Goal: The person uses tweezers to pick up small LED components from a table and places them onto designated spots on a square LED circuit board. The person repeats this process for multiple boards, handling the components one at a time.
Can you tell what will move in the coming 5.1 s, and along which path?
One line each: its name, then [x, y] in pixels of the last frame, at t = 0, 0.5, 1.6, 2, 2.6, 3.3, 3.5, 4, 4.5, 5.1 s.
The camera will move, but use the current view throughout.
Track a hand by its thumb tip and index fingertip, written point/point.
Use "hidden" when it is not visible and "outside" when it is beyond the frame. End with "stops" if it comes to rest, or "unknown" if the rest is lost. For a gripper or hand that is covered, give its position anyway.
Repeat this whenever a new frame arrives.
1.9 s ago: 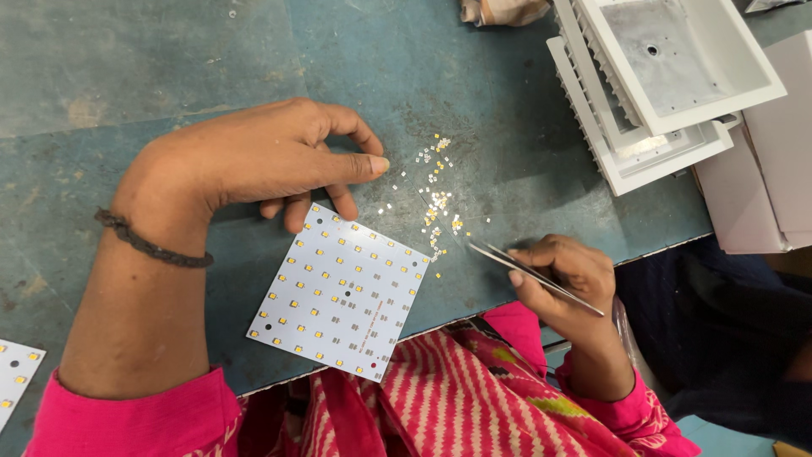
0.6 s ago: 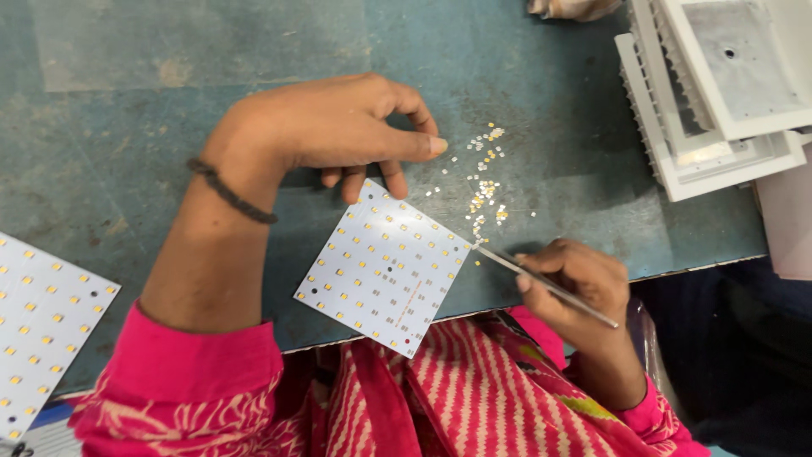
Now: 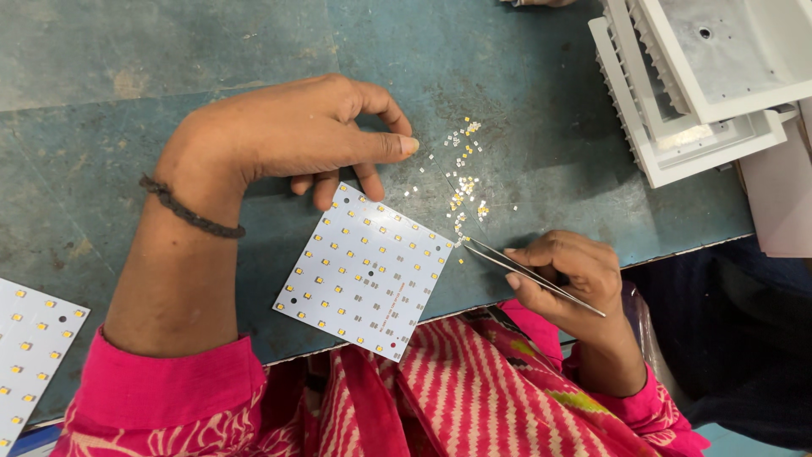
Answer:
metal tweezers: [535, 277] [488, 300] [531, 292] [529, 293] [530, 293] [474, 311] [472, 313] [522, 282] [528, 272] [527, 276]
tiny yellow LED chip: [464, 239] [414, 263] hidden hidden hidden hidden hidden hidden hidden hidden
tiny yellow LED chip: [461, 260] [461, 260] [461, 260] [461, 260] [461, 260] [401, 276] [400, 278] hidden hidden hidden
right hand: [510, 273]/[519, 255] [460, 291]/[473, 281] [503, 288]/[517, 275] [501, 289]/[516, 275] [503, 287]/[519, 276] [442, 302]/[454, 291] [442, 305]/[456, 294] [502, 271]/[513, 255] stops

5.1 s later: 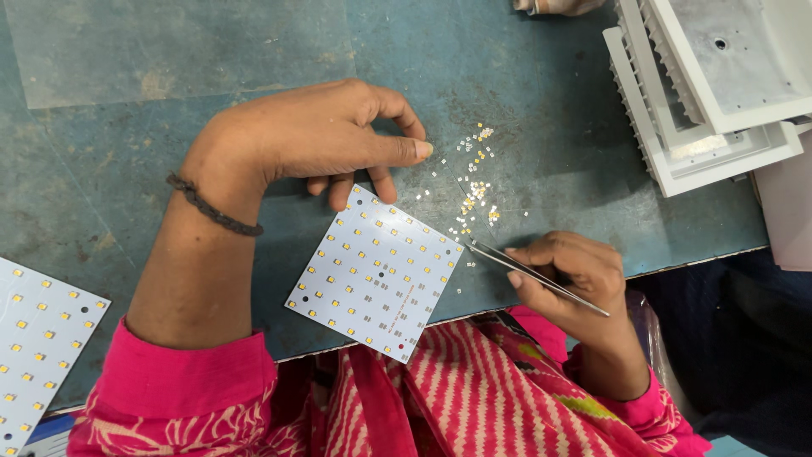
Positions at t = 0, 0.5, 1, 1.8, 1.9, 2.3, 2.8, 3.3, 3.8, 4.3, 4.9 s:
metal tweezers: [539, 278] [521, 307] [452, 324] [531, 277] [533, 276] [481, 321] [433, 336] [449, 322] [435, 331] [463, 312] [546, 276]
tiny yellow LED chip: hidden hidden hidden hidden [460, 236] [406, 283] [361, 295] hidden hidden hidden hidden
left hand: [431, 154]/[420, 148] [418, 156]/[413, 147] [417, 157]/[407, 147] [426, 151]/[412, 150] [427, 151]/[413, 150] [417, 154]/[409, 143] [413, 153]/[404, 143] [417, 152]/[408, 143] [416, 152]/[406, 143] [417, 153]/[407, 144] [428, 154]/[412, 148]
right hand: [511, 270]/[519, 255] [486, 292]/[494, 282] [423, 312]/[434, 303] [502, 266]/[511, 255] [504, 266]/[513, 255] [451, 306]/[462, 296] [404, 326]/[416, 316] [423, 309]/[431, 295] [408, 322]/[417, 306] [429, 309]/[440, 294] [512, 266]/[522, 261]

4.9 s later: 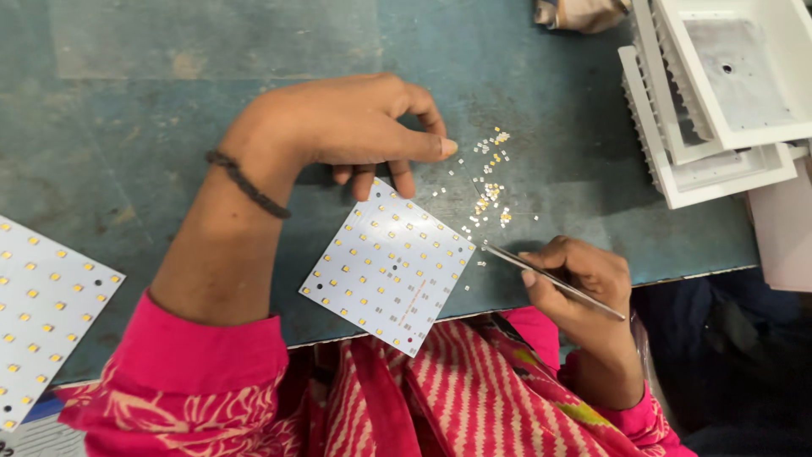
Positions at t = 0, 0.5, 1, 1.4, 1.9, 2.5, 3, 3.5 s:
metal tweezers: [554, 281] [582, 251] [584, 260] [570, 259] [521, 317] [520, 314] [569, 288] [557, 295]
right hand: [521, 269]/[531, 265] [557, 240]/[563, 230] [556, 251]/[563, 244] [543, 252]/[554, 240] [494, 302]/[508, 294] [493, 298]/[504, 286] [540, 280]/[555, 276] [531, 291]/[544, 278]

